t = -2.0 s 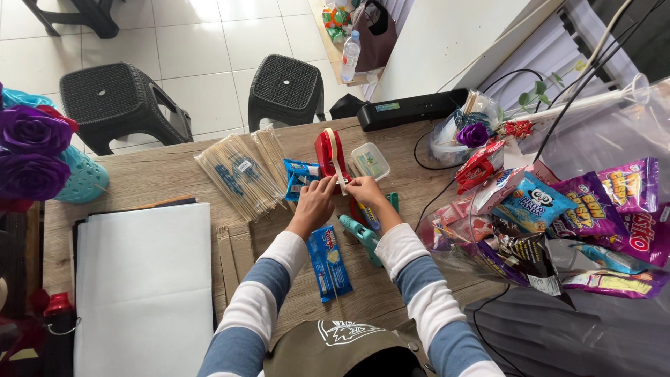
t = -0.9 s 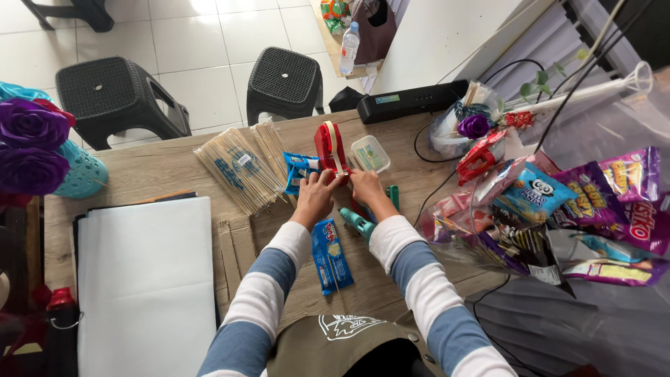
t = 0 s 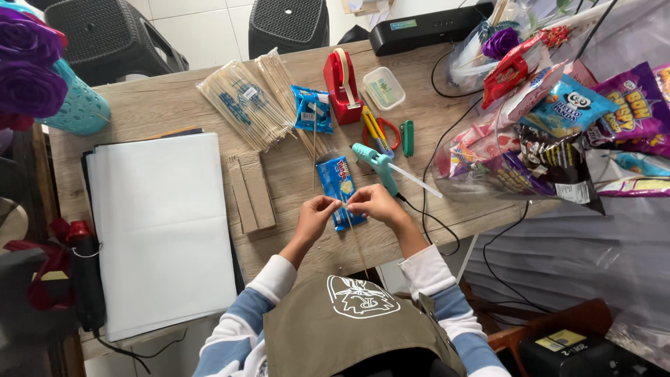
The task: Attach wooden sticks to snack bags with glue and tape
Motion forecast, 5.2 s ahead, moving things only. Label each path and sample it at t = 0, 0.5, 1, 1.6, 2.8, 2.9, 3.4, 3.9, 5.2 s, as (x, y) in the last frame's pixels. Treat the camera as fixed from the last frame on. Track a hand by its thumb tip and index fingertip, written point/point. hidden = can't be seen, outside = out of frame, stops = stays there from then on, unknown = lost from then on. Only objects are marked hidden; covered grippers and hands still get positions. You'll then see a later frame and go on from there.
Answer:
small blue snack bag with stick: (312, 110) (312, 110) (312, 110) (312, 110) (286, 96) (271, 100) (266, 109) (271, 105) (271, 105)
narrow pack of wooden skewers: (285, 94) (285, 94) (285, 94) (285, 94) (304, 125) (301, 114) (298, 95) (400, 77) (420, 103)
left hand: (342, 202)/(339, 202) (339, 197)/(334, 199) (340, 198)/(333, 200) (337, 195)/(328, 194) (302, 177)/(299, 178) (294, 178)/(292, 179) (296, 182)/(289, 177) (394, 143)/(408, 111) (330, 207)/(327, 192)
right hand: (349, 209)/(347, 205) (347, 199)/(349, 195) (344, 199)/(348, 195) (346, 199)/(350, 199) (319, 144)/(326, 131) (306, 152)/(324, 126) (313, 130)/(321, 127) (414, 123)/(421, 120) (356, 220)/(358, 211)

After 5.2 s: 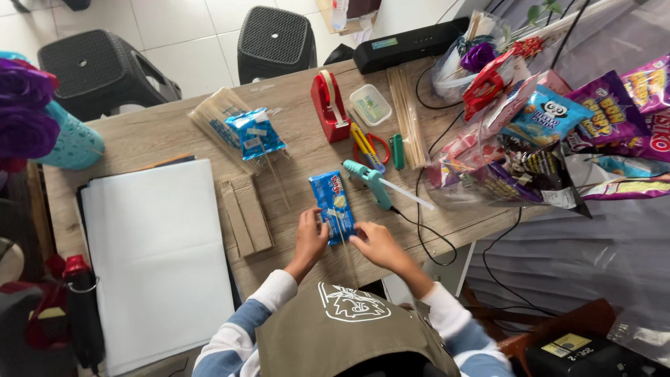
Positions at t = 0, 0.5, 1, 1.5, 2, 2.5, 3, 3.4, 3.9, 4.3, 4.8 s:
long blue wafer packet with stick: (333, 207) (328, 202) (312, 160) (300, 127) stops
black Gery snack bag: (540, 173) (540, 173) (540, 173) (540, 173) (540, 173) (540, 173) (540, 173) (533, 172) (516, 171) stops
left hand: (325, 226)/(321, 211) (329, 206)/(316, 200) (297, 169)/(274, 159) (284, 161)/(274, 147) (296, 160)/(277, 137) (309, 166)/(305, 147) (518, 201)/(576, 183) (530, 182)/(530, 170) (554, 152)/(592, 145) (539, 143)/(566, 127) (535, 142)/(568, 126)
right hand: (350, 239)/(353, 229) (331, 207)/(335, 208) (315, 171)/(320, 164) (309, 139)/(311, 130) (310, 167)/(305, 142) (317, 195)/(316, 185) (546, 267)/(536, 262) (645, 197)/(628, 187) (585, 191)/(566, 177) (596, 194)/(575, 184) (553, 166)/(566, 153)

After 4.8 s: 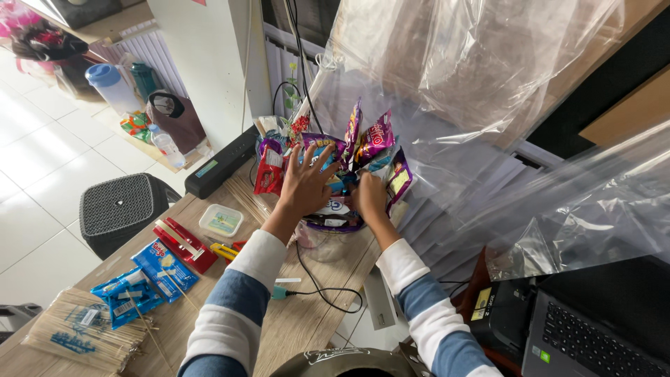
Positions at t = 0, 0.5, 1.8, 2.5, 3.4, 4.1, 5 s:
small blue snack bag: (351, 182) (353, 184) (212, 342) (198, 340) (193, 346) stops
teal hot glue gun: (278, 292) (278, 292) (278, 292) (278, 292) (278, 292) (278, 292) (246, 277)
single wooden skewer: hidden hidden hidden hidden (146, 329) (195, 338) (198, 347)
blue Hello Panda snack bag: (319, 159) (317, 159) (329, 172) stops
left hand: (326, 187)/(337, 166) (321, 185)/(338, 154) (185, 343)/(175, 332) (230, 345)/(222, 330) (147, 363)/(139, 350) (169, 341)/(167, 322) (201, 348)/(202, 343)
right hand: (359, 190)/(361, 177) (365, 183)/(363, 182) (238, 343)/(242, 336) (265, 283)/(266, 286) (153, 327)/(158, 325) (218, 332)/(224, 332) (235, 302)/(242, 280)

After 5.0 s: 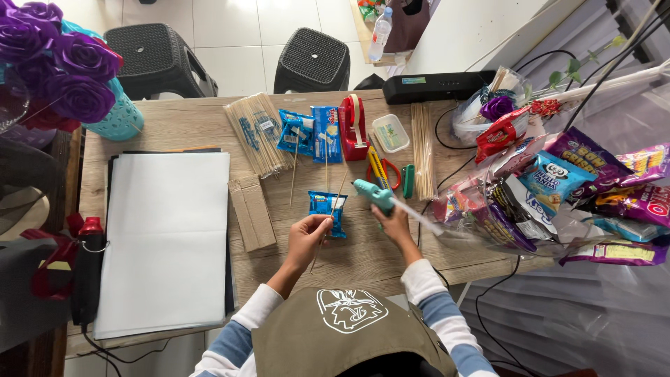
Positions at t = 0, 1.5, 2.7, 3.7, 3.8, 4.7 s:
small blue snack bag: (327, 213) (327, 213) (327, 213) (327, 213) (327, 213) (319, 197)
teal hot glue gun: (377, 196) (388, 195) (396, 187) (374, 203) stops
single wooden skewer: (330, 218) (336, 206) (336, 205) (327, 223) (330, 225) (347, 245)
left hand: (331, 221)/(333, 217) (330, 220)/(331, 217) (331, 220)/(331, 217) (329, 225)/(326, 220) (332, 227)/(329, 222) (318, 230)/(321, 206)
right hand: (364, 209)/(379, 197) (384, 212)/(395, 214) (388, 197)/(404, 207) (386, 233)/(400, 231) (363, 242)/(364, 240) (345, 258)/(347, 255)

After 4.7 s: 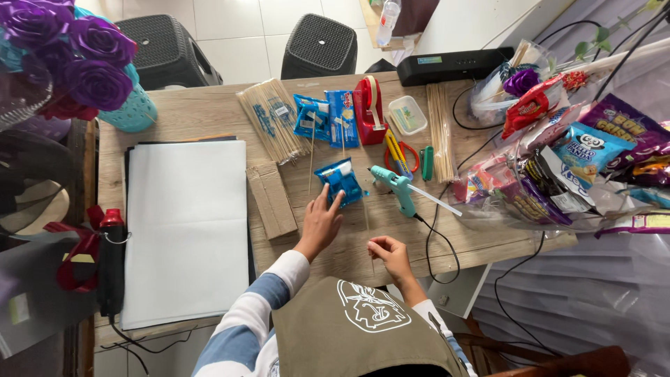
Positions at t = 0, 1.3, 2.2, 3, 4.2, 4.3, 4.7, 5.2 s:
small blue snack bag: (340, 182) (341, 179) (341, 180) (352, 192) stops
single wooden skewer: (368, 230) (353, 212) (354, 213) (357, 218) stops
left hand: (340, 216)/(343, 191) (332, 217)/(341, 190) (333, 217)/(341, 190) (359, 145)/(361, 133) (370, 153)/(379, 126) (369, 153)/(379, 123) (369, 152)/(384, 128) (369, 150)/(382, 129)
right hand: (367, 243)/(370, 240) (358, 230)/(358, 226) (358, 231)/(358, 227) (387, 123)/(386, 123) (385, 140)/(387, 140) (383, 142)/(386, 141) (382, 144)/(383, 144) (389, 148)/(388, 145)

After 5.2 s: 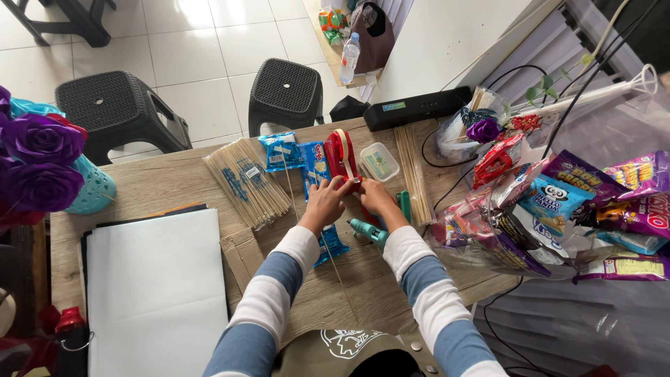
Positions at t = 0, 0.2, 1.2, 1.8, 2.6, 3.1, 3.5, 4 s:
small blue snack bag: (330, 245) (330, 245) (322, 239) stops
strip of tape: (355, 182) (354, 203) (322, 240) (322, 237) (323, 240) (323, 238) (323, 235) hidden
left hand: (340, 204)/(351, 181) (351, 204)/(348, 193) (316, 240)/(313, 243) (317, 238)/(313, 242) (319, 240)/(312, 239) (318, 233)/(309, 236) (320, 236)/(310, 237) (304, 240)/(301, 237)
right hand: (361, 195)/(359, 191) (357, 207)/(359, 206) (326, 241)/(330, 234) (325, 241)/(327, 235) (324, 242)/(334, 228) (324, 248)/(332, 239) (322, 237)/(330, 243) (338, 256)/(339, 258)

